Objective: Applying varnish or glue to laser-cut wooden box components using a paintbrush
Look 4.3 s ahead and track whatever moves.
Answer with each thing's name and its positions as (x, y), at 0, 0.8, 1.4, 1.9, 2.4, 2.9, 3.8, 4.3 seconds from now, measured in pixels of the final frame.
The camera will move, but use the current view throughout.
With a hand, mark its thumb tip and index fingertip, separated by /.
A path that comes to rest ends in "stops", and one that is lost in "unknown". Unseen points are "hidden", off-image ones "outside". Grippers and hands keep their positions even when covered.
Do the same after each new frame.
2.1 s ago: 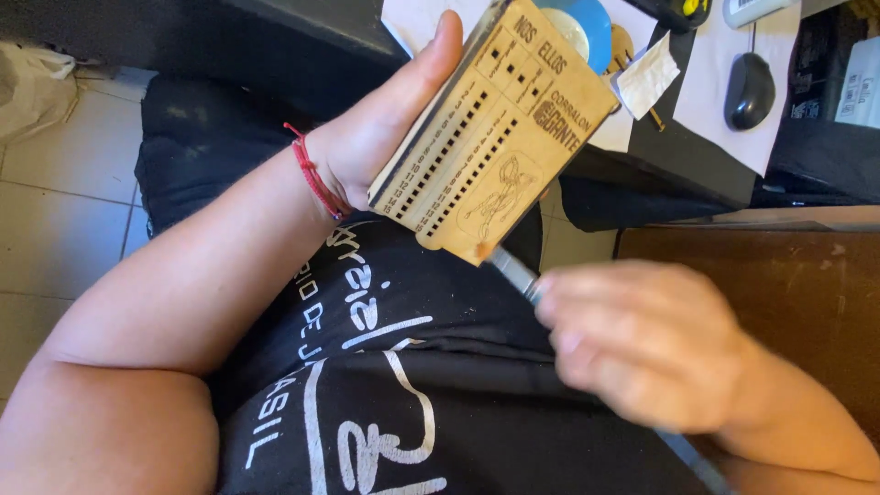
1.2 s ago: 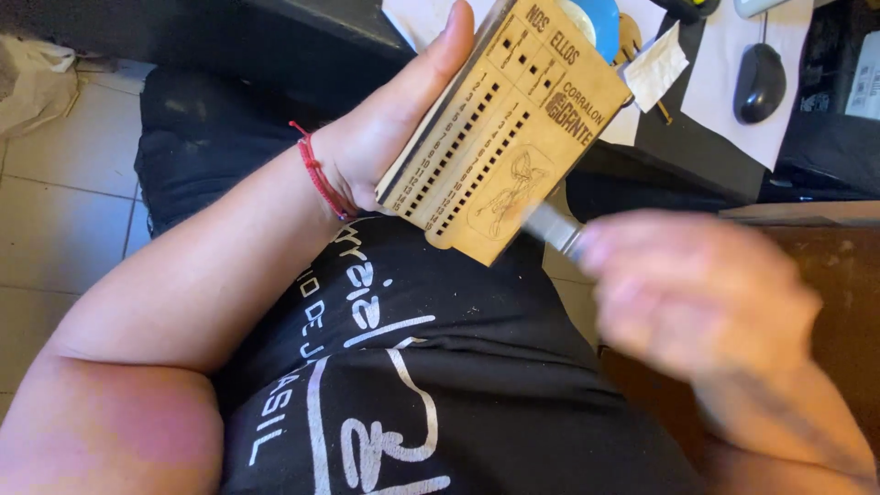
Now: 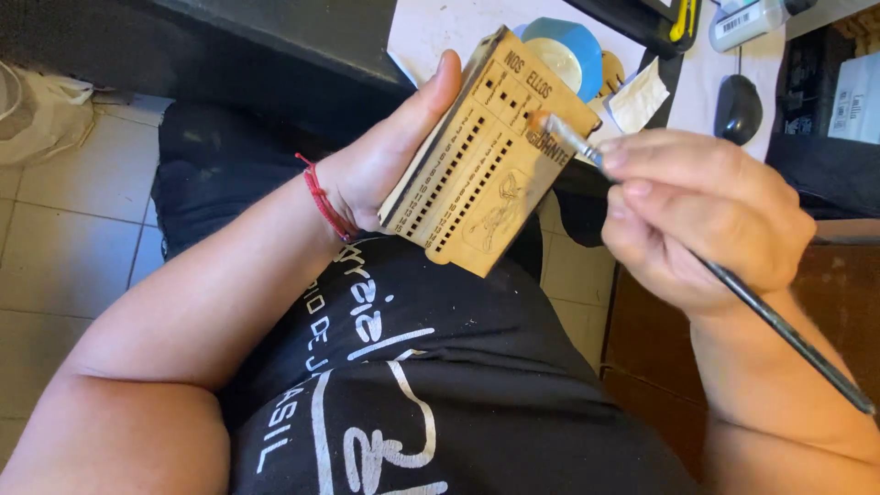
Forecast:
engraved wooden scorekeeper box: (488, 154) (484, 140) (490, 122) (370, 81) (376, 111) (441, 150) (475, 136) (471, 131)
black-handled paintbrush: (701, 261) (647, 304) (601, 375) (711, 94) (668, 92) (720, 131) (637, 265) (623, 355)
left hand: (446, 67)/(555, 134) (433, 50)/(548, 119) (410, 43)/(542, 90) (261, 52)/(430, 35) (286, 65)/(428, 60) (363, 79)/(485, 100) (384, 69)/(521, 92) (377, 63)/(519, 102)
right hand: (610, 201)/(625, 197) (557, 261)/(570, 259) (502, 322)/(510, 318) (653, 74)/(659, 76) (622, 81)/(621, 80) (719, 122)/(723, 120) (567, 231)/(584, 224) (530, 307)/(542, 300)

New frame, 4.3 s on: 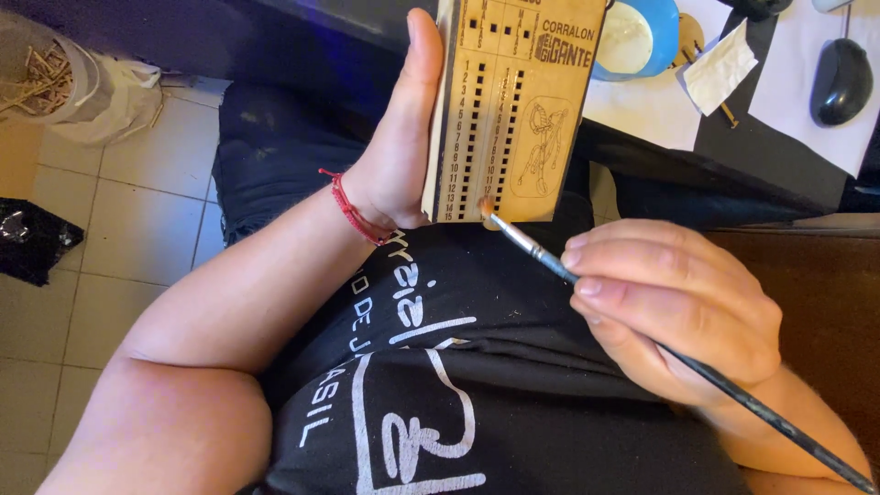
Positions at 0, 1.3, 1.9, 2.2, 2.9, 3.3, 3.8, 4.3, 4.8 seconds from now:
engraved wooden scorekeeper box: (513, 100) (522, 110) (529, 111) (531, 116) (535, 125) (537, 123) (538, 127) (490, 103) (451, 114)
black-handled paintbrush: (681, 357) (688, 233) (664, 274) (680, 258) (676, 223) (662, 286) (652, 379) (818, 66) (766, 54)
left hand: (410, 25)/(570, 66) (417, 36)/(573, 77) (433, 44)/(563, 50) (438, 53)/(569, 57) (453, 54)/(592, 91) (446, 48)/(586, 86) (435, 49)/(591, 90) (383, 12)/(559, 50) (369, 51)/(519, 73)
right hand: (571, 297)/(585, 289) (634, 246)/(639, 223) (559, 238)/(570, 227) (562, 241)/(570, 236) (587, 190)/(592, 175) (546, 260)/(580, 265) (551, 364)/(546, 339) (773, 146)/(790, 119) (716, 37)/(721, 29)

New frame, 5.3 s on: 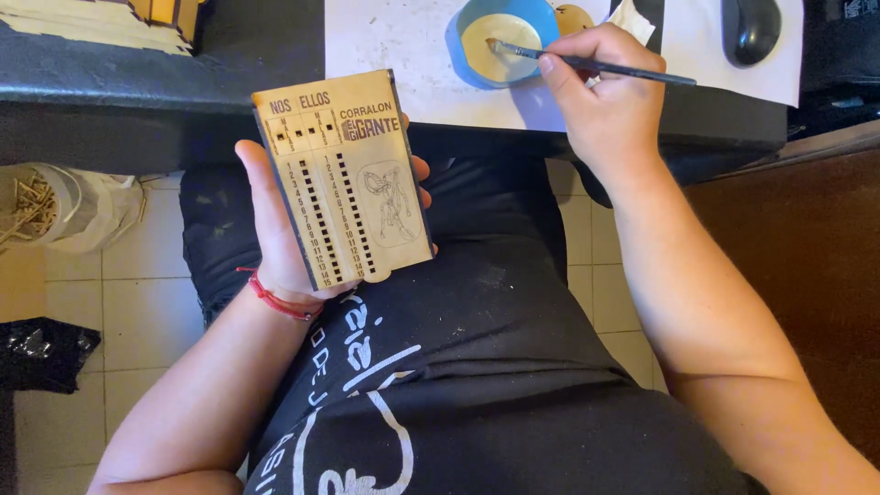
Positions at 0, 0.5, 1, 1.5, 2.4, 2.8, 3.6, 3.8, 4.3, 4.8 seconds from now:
engraved wooden scorekeeper box: (342, 179) (351, 180) (354, 183) (354, 183) (388, 177) (391, 173) (401, 167) (401, 171) stops
black-handled paintbrush: (591, 63) (659, 56) (601, 41) (594, 34) (591, 179) (548, 167) (547, 173) (534, 187) (529, 213) (531, 289)
left hand: (241, 151)/(398, 128) (244, 151)/(397, 123) (252, 152)/(398, 131) (253, 155)/(402, 134) (284, 146)/(427, 128) (286, 143)/(421, 125) (284, 136)/(430, 113) (285, 140)/(435, 114) (293, 134)/(437, 124) (308, 134)/(447, 139)
right hand: (544, 51)/(550, 49) (651, 47)/(649, 49) (557, 34)/(560, 32) (544, 39)/(547, 34) (545, 187)/(562, 162) (494, 173)/(513, 158) (516, 177)/(539, 159) (499, 191)/(510, 171) (470, 211)/(479, 208) (464, 310)/(462, 290)

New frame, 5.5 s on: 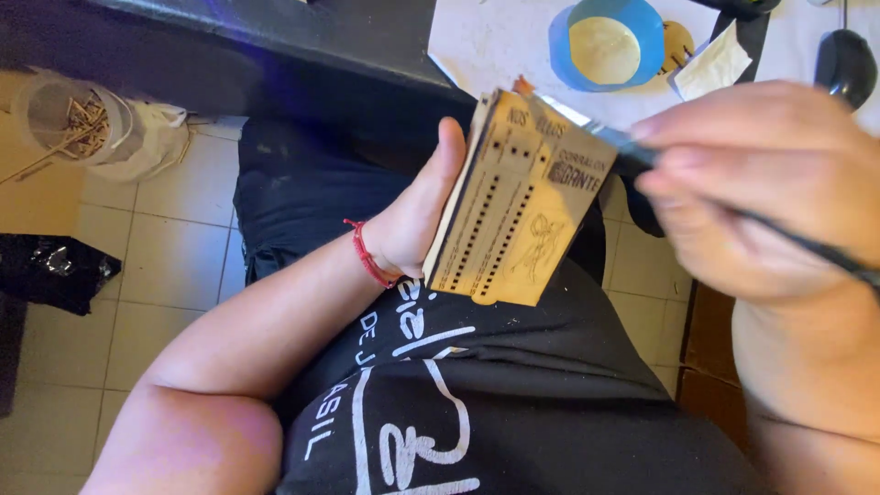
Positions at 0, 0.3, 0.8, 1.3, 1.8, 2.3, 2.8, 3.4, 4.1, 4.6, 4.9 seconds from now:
engraved wooden scorekeeper box: (518, 201) (526, 193) (523, 203) (527, 204) (530, 211) (533, 164) (520, 185) (529, 179) (528, 195) (525, 178) (528, 186)
black-handled paintbrush: (701, 193) (698, 287) (724, 197) (721, 272) (750, 157) (760, 214) (774, 214) (701, 304) (716, 305) (631, 245) (668, 244)
left hand: (444, 128)/(574, 166) (449, 124)/(583, 150) (451, 134)/(574, 164) (456, 133)/(585, 150) (465, 153)/(574, 176) (490, 220)/(546, 95) (427, 117)/(575, 148) (443, 118)/(580, 153) (462, 126)/(594, 146) (447, 114)/(579, 120) (458, 124)/(581, 136)
right hand: (651, 181)/(671, 159) (592, 245)/(605, 240) (661, 187)/(679, 171) (632, 248)/(648, 230) (738, 179)/(766, 148) (758, 226)/(773, 192) (771, 228)/(802, 212) (626, 295)/(624, 281) (615, 260)/(634, 251) (604, 232)/(614, 238) (629, 221)/(634, 233)

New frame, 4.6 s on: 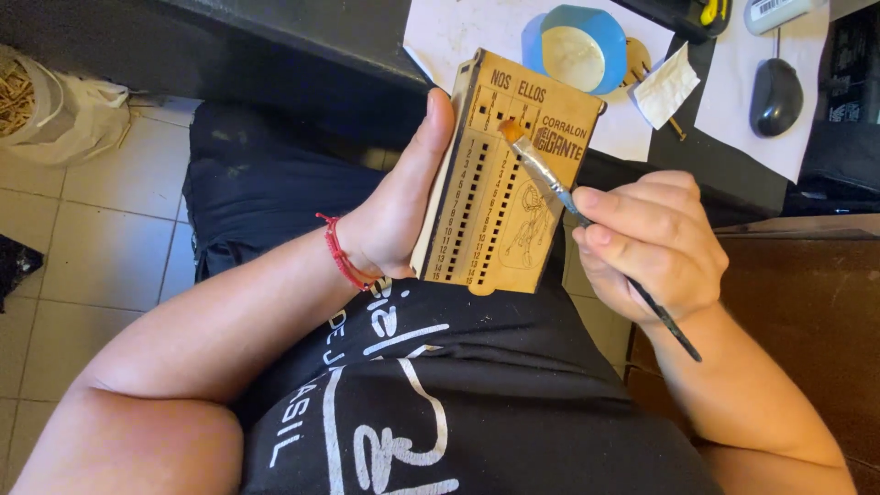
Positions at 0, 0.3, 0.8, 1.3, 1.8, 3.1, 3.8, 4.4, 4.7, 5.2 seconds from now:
engraved wooden scorekeeper box: (506, 175) (509, 183) (509, 184) (496, 168) (499, 165) (494, 154) (501, 150) (502, 177) (509, 194) (515, 202)
black-handled paintbrush: (605, 243) (639, 243) (718, 231) (635, 351) (666, 275) (667, 298) (659, 281) (667, 333) (730, 298) (730, 264)
left hand: (433, 104)/(558, 121) (445, 115)/(559, 137) (441, 104)/(569, 145) (436, 95)/(558, 146) (442, 93)/(557, 150) (426, 81)/(549, 132) (435, 69)/(555, 125) (444, 97)/(559, 156) (455, 103)/(574, 170) (476, 122)/(570, 172)
right hand: (581, 231)/(589, 237) (603, 221)/(608, 232) (671, 203)/(666, 185) (537, 325)/(548, 326) (582, 225)/(590, 241) (600, 265)/(604, 281) (570, 271)/(582, 265) (563, 302)/(576, 296) (623, 260)/(653, 268) (644, 205)/(655, 228)

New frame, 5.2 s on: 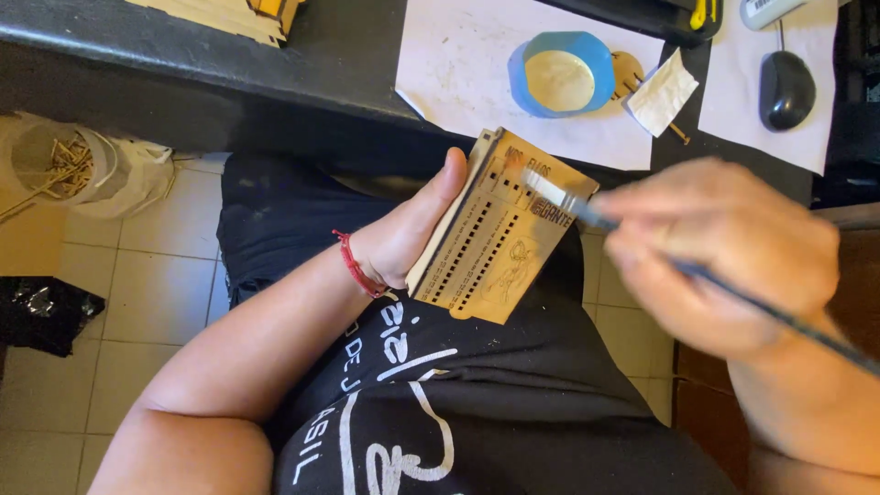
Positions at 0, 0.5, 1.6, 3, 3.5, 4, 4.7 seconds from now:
engraved wooden scorekeeper box: (502, 226) (499, 225) (490, 199) (477, 70) (451, 77) (536, 51) (499, 50)
black-handled paintbrush: (701, 272) (692, 283) (634, 313) (671, 253) (656, 180) (605, 175) (577, 184)
left hand: (454, 159)/(555, 192) (455, 161)/(553, 191) (439, 142)/(543, 177) (314, 38)/(505, 13) (321, 20)/(528, 15) outside (494, 183)/(424, 14)
right hand: (615, 221)/(628, 243) (600, 217)/(619, 237) (555, 266)/(567, 271) (604, 264)/(583, 295) (616, 182)/(586, 174) (600, 191)/(503, 128) (508, 212)/(507, 133)

